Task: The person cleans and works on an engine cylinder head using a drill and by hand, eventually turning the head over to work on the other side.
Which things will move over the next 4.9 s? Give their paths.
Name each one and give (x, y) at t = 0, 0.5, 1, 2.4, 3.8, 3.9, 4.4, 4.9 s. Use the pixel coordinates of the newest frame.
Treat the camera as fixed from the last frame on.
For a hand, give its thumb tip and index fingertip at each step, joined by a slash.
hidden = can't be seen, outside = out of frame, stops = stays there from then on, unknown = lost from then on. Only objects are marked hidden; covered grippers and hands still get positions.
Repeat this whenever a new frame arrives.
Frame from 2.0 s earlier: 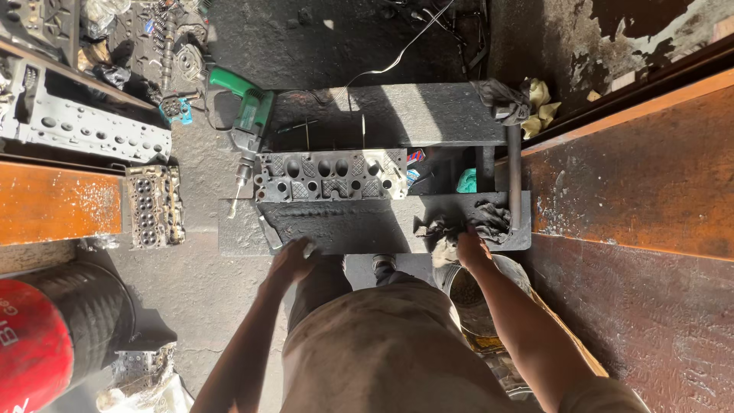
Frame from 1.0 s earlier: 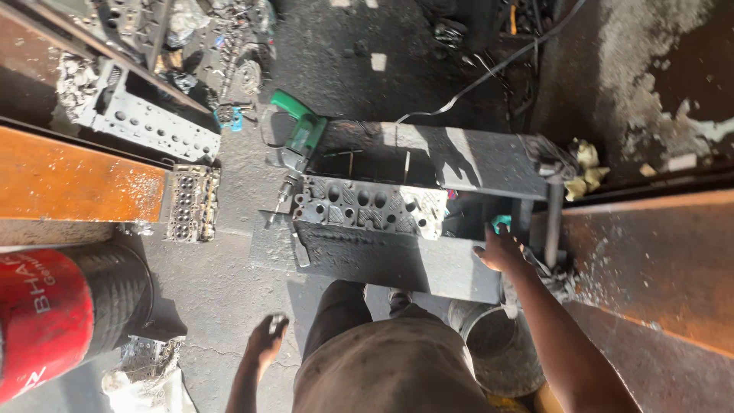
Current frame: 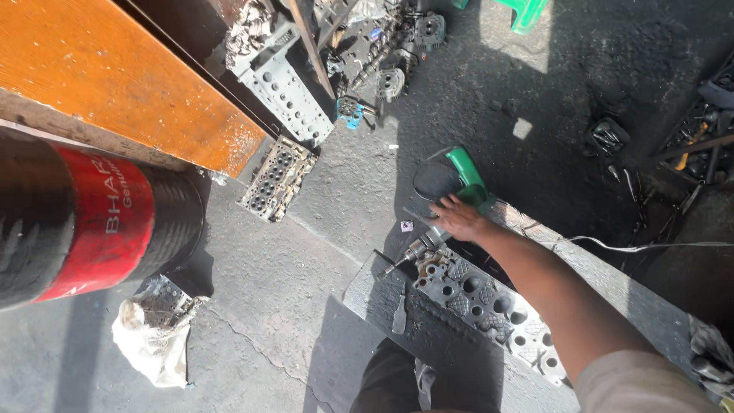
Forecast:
green electric drill: (466, 206) (580, 280) outside outside (570, 404) (563, 412) outside outside
left hand: (301, 389)/(294, 384) (450, 294)/(451, 277) (629, 377)/(624, 380) (541, 361)/(537, 365) (517, 321)/(525, 319) (521, 328)/(527, 330) (512, 361)/(506, 362) (526, 331)/(534, 349)
right hand: (454, 226)/(426, 221) (520, 282)/(525, 233) outside outside outside outside outside outside

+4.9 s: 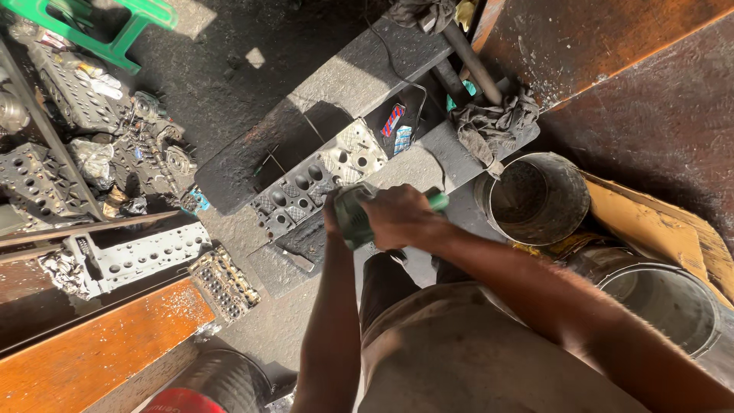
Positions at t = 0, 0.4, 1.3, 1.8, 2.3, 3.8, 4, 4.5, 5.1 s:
green electric drill: (356, 215) (394, 226) (398, 198) (378, 164) (454, 113) (393, 190) (369, 189) (365, 214) (362, 197)
left hand: (335, 188)/(354, 186) (362, 191)/(380, 194) (364, 175)/(383, 173) (355, 155)/(371, 150) (404, 120)/(415, 121) (366, 178)/(381, 170) (354, 173)/(364, 171) (356, 182)/(370, 181) (361, 169)/(367, 171)
right hand: (387, 237)/(365, 197) (428, 263)/(404, 208) (422, 223)/(407, 178) (396, 186)/(383, 156) (490, 114)/(482, 116) (421, 185)/(385, 158) (387, 198)/(362, 159) (368, 245)/(354, 194) (353, 222)/(362, 181)

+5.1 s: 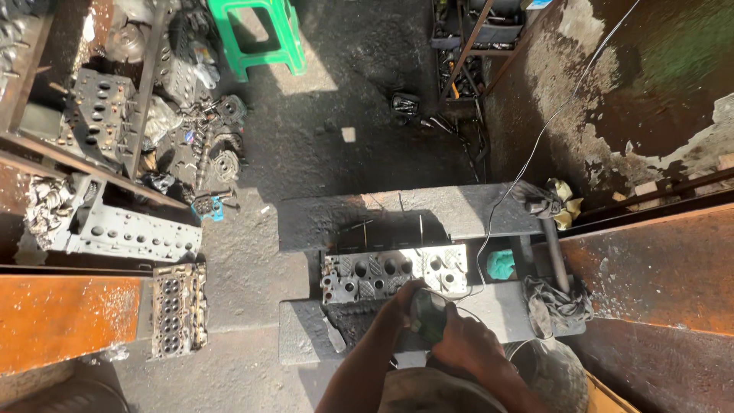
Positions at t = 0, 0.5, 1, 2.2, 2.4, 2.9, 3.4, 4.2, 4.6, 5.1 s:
green electric drill: (430, 313) (443, 295) (448, 299) (471, 308) (472, 317) (450, 334) (365, 323) (373, 225) (422, 226) (447, 257)
left hand: (424, 281)/(429, 286) (428, 270)/(439, 274) (426, 272)/(439, 277) (445, 279)/(455, 283) (446, 284)/(453, 283) (439, 288)/(452, 296) (353, 325)/(359, 308) outside (312, 391)/(318, 387) (371, 296)/(379, 299)
right hand: (441, 345)/(456, 306) (459, 331)/(461, 313) (467, 342)/(461, 298) (511, 341)/(492, 302) (512, 348)/(492, 292) (467, 370)/(475, 309) (340, 368)/(348, 345) (362, 213)/(374, 215) (418, 214)/(427, 216) (460, 281)/(463, 269)

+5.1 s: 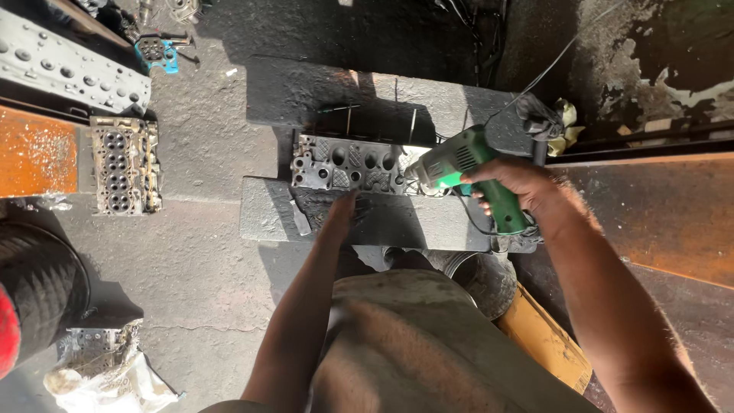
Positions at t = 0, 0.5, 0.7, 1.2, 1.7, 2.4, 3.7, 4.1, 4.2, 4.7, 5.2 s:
green electric drill: (456, 158) (494, 157) (513, 149) (474, 208) (486, 250) (428, 167) (408, 199) (351, 215) (349, 188) (402, 88) (436, 147)
left hand: (356, 192)/(363, 197) (359, 214)/(364, 219) (366, 212)/(370, 216) (424, 181)/(444, 188) (443, 203)/(450, 205) (398, 146)/(415, 157) (398, 172)/(413, 173) (337, 191)/(351, 193) (331, 194)/(344, 197) (317, 214)/(331, 216) (334, 198)/(344, 203)
right hand: (466, 184)/(467, 175) (506, 182)/(498, 176) (537, 163)/(521, 162) (515, 244)/(496, 193) (539, 281)/(502, 232) (472, 196)/(456, 178) (417, 239)/(434, 194) (320, 223)/(332, 208) (325, 195)/(337, 183) (400, 67)/(403, 77) (450, 170)/(452, 157)

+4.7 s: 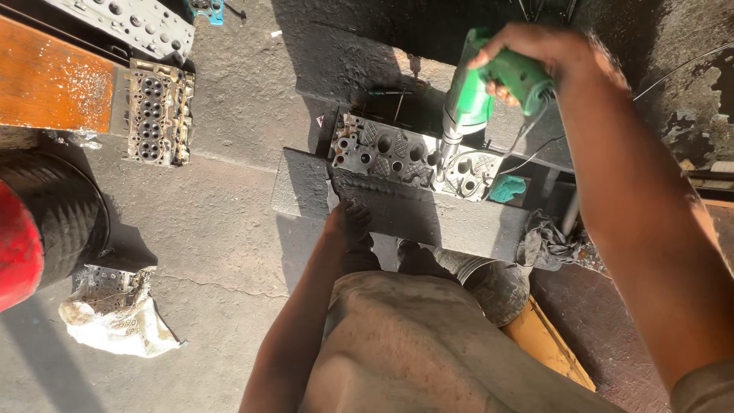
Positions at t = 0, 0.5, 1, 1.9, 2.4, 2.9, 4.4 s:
green electric drill: (473, 89) (496, 160) (520, 186) (504, 228) (526, 253) (563, 286) (500, 275)
left hand: (349, 201)/(362, 205) (369, 188)/(379, 194) (378, 201)/(386, 205) (458, 189)/(475, 197) (487, 207)/(500, 212) (531, 234)/(533, 237) (473, 210)/(470, 213)
right hand: (477, 67)/(475, 77) (508, 188)/(509, 172) (531, 222)/(532, 187) (540, 274)/(535, 221) (569, 307)/(559, 241) (599, 342)/(604, 287) (533, 300)/(526, 287)

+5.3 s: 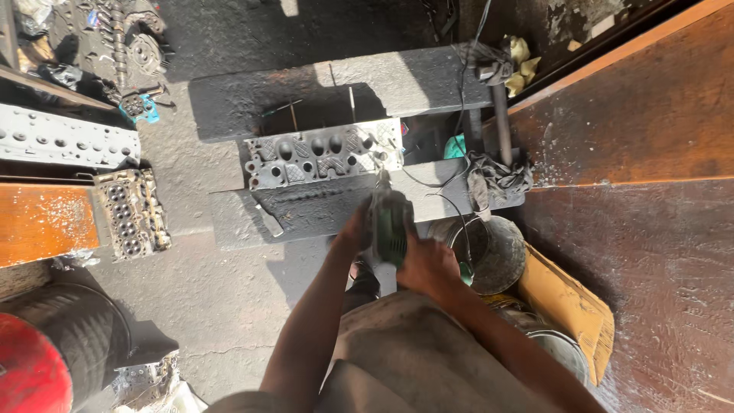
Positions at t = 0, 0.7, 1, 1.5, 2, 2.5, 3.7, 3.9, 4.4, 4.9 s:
green electric drill: (390, 226) (327, 211) (311, 243) (286, 152) (273, 126) (379, 131) (483, 171) (468, 184) (468, 165) (441, 144)
left hand: (369, 201)/(384, 207) (280, 279)/(295, 277) (278, 270)/(292, 267) (268, 318)/(280, 313) (278, 313)/(289, 308) (298, 267)/(307, 266) (427, 152)/(437, 157) (415, 157)/(430, 159) (413, 148)/(430, 148) (386, 143)/(411, 139)
right hand: (403, 268)/(412, 208) (336, 243)/(352, 198) (290, 276)/(302, 264) (271, 164)/(278, 158) (270, 129)/(283, 122) (400, 146)/(402, 133) (500, 196)/(493, 190) (487, 216)/(483, 206) (493, 190)/(479, 163) (470, 169)/(457, 148)

